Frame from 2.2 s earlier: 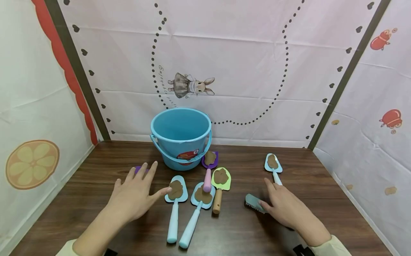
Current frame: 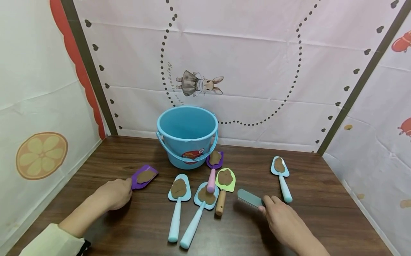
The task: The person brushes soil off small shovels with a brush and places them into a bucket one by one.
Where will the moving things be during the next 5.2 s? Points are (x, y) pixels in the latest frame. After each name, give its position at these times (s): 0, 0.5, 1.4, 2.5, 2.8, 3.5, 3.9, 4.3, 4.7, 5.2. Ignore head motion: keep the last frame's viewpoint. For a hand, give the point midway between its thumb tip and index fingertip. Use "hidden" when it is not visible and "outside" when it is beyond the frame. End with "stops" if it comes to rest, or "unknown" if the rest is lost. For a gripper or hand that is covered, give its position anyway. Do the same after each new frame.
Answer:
purple shovel with pink handle: (138, 181) (144, 183) (214, 162) (204, 169) (214, 158) (205, 170) stops
gray-green scrub brush: (253, 200) (255, 194) (208, 171) (230, 154) (208, 170) (229, 156) (212, 167) (219, 162) (228, 156) (218, 162)
left hand: (124, 187) (129, 191) (183, 179) stops
right hand: (252, 208) (254, 202) (210, 182) (229, 168) (211, 180) (230, 167) (214, 178) (220, 171) (227, 169) (219, 173)

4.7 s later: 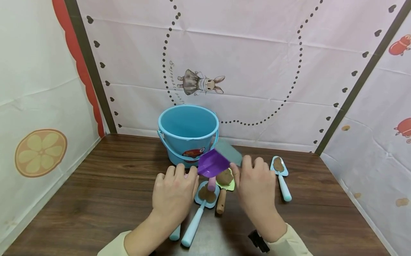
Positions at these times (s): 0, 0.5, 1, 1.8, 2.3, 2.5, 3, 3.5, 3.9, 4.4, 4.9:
purple shovel with pink handle: (207, 168) (206, 168) (207, 165) (202, 166) (200, 175) (199, 178) (195, 185) (199, 179) (194, 185) (197, 178) (200, 180)
gray-green scrub brush: (231, 154) (221, 161) (241, 149) (233, 153) (216, 164) (210, 169) (202, 176) (227, 156) (202, 177) (225, 158) (211, 167)
left hand: (185, 175) (186, 175) (187, 171) (189, 175) (191, 178) (191, 179) (190, 187) (190, 185) (187, 183) (190, 183) (191, 185)
right hand: (230, 167) (221, 171) (239, 162) (231, 165) (216, 174) (211, 178) (205, 183) (225, 169) (206, 184) (223, 170) (213, 175)

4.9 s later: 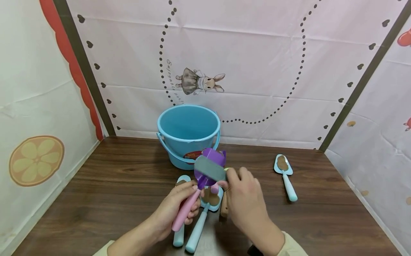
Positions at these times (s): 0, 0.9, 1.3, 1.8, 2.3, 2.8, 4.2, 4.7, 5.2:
purple shovel with pink handle: (202, 184) (202, 183) (205, 185) (205, 184) (197, 174) (193, 133) hidden hidden (182, 138)
gray-green scrub brush: (213, 170) (215, 168) (239, 152) (238, 152) (238, 152) (239, 152) (232, 156) stops
left hand: (193, 190) (193, 190) (194, 193) (194, 193) (187, 181) (179, 141) (175, 136) (177, 134) (186, 126)
right hand: (215, 179) (218, 178) (239, 165) (238, 166) (239, 166) (239, 165) (234, 169) stops

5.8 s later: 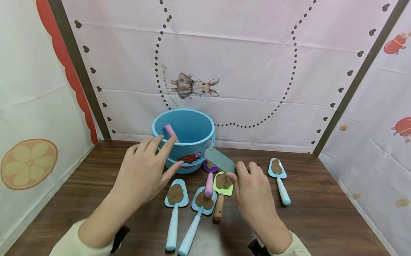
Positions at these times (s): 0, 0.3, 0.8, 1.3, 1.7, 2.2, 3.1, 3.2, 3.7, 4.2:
light blue shovel: (175, 208) (175, 208) (175, 208) (175, 208) (178, 205) (177, 205) (170, 190) (172, 186) (188, 167) (194, 169)
left hand: (172, 150) (167, 159) (168, 161) (172, 197) (167, 216) (160, 214) (154, 196) (156, 192) (174, 171) (182, 170)

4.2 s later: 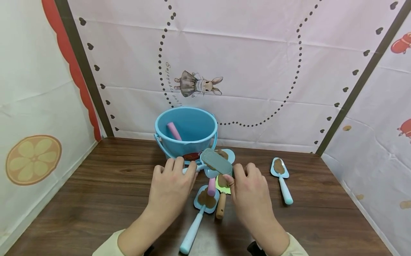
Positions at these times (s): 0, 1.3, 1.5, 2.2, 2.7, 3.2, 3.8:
gray-green scrub brush: (220, 164) (228, 159) (216, 168) (223, 164) (210, 175) (219, 167) (221, 167)
light blue shovel: (202, 167) (205, 170) (200, 172) (200, 178) (195, 179) (200, 179) (201, 178)
left hand: (185, 168) (188, 174) (185, 177) (182, 182) (181, 183) (183, 184) (184, 182)
right hand: (221, 176) (229, 170) (219, 176) (224, 177) (212, 180) (219, 178) (224, 175)

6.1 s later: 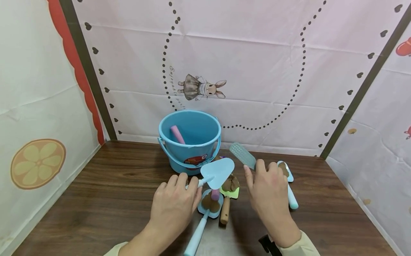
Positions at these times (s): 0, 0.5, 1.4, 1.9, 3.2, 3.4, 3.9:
gray-green scrub brush: (245, 157) (241, 159) (237, 161) (209, 182) (237, 159) (239, 158) (223, 168)
light blue shovel: (207, 179) (201, 176) (203, 176) (198, 188) (207, 182) stops
left hand: (189, 184) (188, 185) (192, 183) (195, 186) stops
right hand: (242, 169) (239, 172) (235, 174) (209, 193) (233, 171) (234, 169) (221, 180)

